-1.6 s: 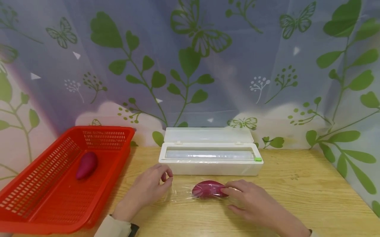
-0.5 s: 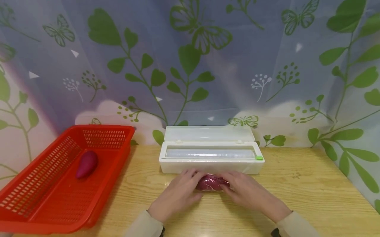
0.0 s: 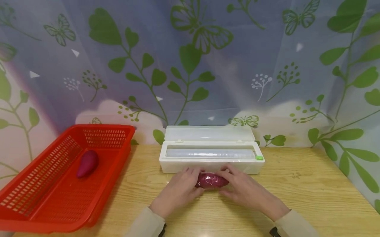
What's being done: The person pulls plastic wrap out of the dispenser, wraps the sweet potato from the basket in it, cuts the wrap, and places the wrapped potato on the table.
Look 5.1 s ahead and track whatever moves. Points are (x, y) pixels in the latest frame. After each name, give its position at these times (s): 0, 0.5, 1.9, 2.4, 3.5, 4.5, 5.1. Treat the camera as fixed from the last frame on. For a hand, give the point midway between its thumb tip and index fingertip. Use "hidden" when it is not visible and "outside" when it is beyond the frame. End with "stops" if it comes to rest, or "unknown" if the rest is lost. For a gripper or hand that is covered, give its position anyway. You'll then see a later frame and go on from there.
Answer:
purple sweet potato: (212, 180) (211, 177) (212, 185) (220, 188) stops
clear plastic wrap sheet: (212, 180) (212, 177) (220, 183) (229, 186) stops
left hand: (203, 176) (203, 173) (203, 178) (217, 163) (250, 156) stops
right hand: (215, 179) (217, 176) (254, 164) (253, 155) stops

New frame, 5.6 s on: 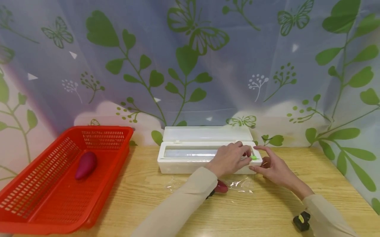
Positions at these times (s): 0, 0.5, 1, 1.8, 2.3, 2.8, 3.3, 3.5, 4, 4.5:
green slide cutter: (254, 158) (253, 158) (252, 158) (244, 158) (242, 158) (240, 157) (237, 157) (236, 157) (232, 157) (228, 158)
left hand: (247, 156) (245, 156) (245, 156) (240, 155) (240, 157) (238, 157) (236, 157) (235, 157) (231, 157) (226, 156)

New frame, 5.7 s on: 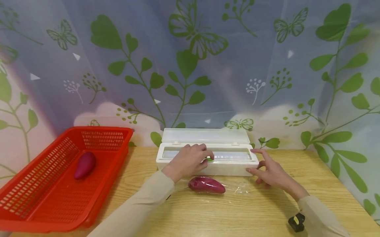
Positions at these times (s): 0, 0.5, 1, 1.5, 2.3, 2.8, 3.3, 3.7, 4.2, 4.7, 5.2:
green slide cutter: (210, 159) (205, 159) (187, 159) (182, 159) (173, 158) (166, 158) (160, 158) stops
left hand: (209, 158) (204, 158) (187, 158) (182, 158) (174, 158) (167, 157) (163, 157) (168, 160) (168, 162) (164, 179) (165, 186)
right hand: (246, 157) (246, 156) (246, 156) (245, 156) (246, 156) (246, 156) (246, 156) (245, 156) (246, 158) (250, 163) (254, 174)

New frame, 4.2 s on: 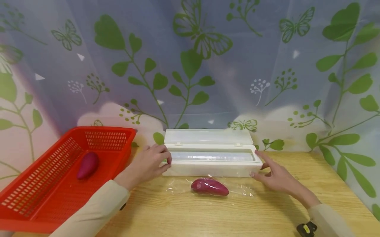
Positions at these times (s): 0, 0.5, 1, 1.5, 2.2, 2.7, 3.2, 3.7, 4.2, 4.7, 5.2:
purple sweet potato: (210, 187) (210, 187) (210, 187) (210, 187) (211, 195) (211, 198) (210, 196) (211, 195) (210, 193) (210, 194) (210, 191)
clear plastic wrap sheet: (210, 186) (210, 186) (211, 192) (212, 191) (211, 195) (209, 198) (210, 196) (211, 196) (210, 194) stops
left hand: (171, 163) (167, 180) (167, 187) (191, 182) (197, 187) (193, 188) (199, 185) (202, 186) (198, 184) stops
right hand: (250, 160) (254, 165) (258, 176) (236, 188) (224, 192) (224, 189) (222, 190) (217, 191) (216, 190) (214, 192) (215, 185)

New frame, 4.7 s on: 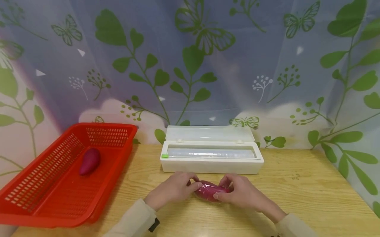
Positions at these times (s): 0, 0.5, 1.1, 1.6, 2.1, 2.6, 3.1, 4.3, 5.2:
purple sweet potato: (211, 191) (212, 188) (212, 189) (213, 192) (213, 193) (211, 194) (213, 192) (231, 191) (281, 175)
clear plastic wrap sheet: (211, 192) (212, 189) (212, 190) (213, 192) (213, 193) (211, 194) (213, 192) (231, 191) (281, 175)
left hand: (200, 182) (200, 180) (201, 178) (203, 181) (202, 184) (201, 185) (196, 169) (182, 161) (182, 161)
right hand: (216, 189) (216, 182) (216, 184) (214, 187) (214, 192) (215, 194) (215, 191) (232, 190) (276, 177)

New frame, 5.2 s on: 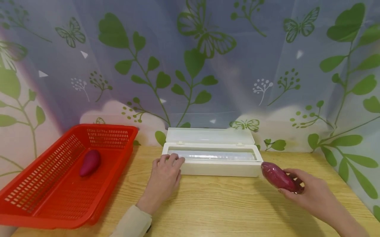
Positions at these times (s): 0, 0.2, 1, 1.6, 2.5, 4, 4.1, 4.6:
purple sweet potato: (281, 178) (289, 175) (308, 167) (304, 168) (305, 168) (310, 170) stops
clear plastic wrap sheet: (281, 178) (289, 175) (308, 167) (304, 168) (304, 168) (310, 170) stops
white dispenser inner lid frame: (212, 154) (212, 154) (212, 154) (212, 154) (212, 154) (212, 147) (211, 147) (211, 142)
left hand: (183, 163) (183, 163) (183, 163) (183, 163) (182, 162) (180, 152) (179, 152) (174, 149)
right hand: (276, 180) (285, 177) (304, 169) (301, 171) (300, 162) (244, 152) (245, 151) (244, 148)

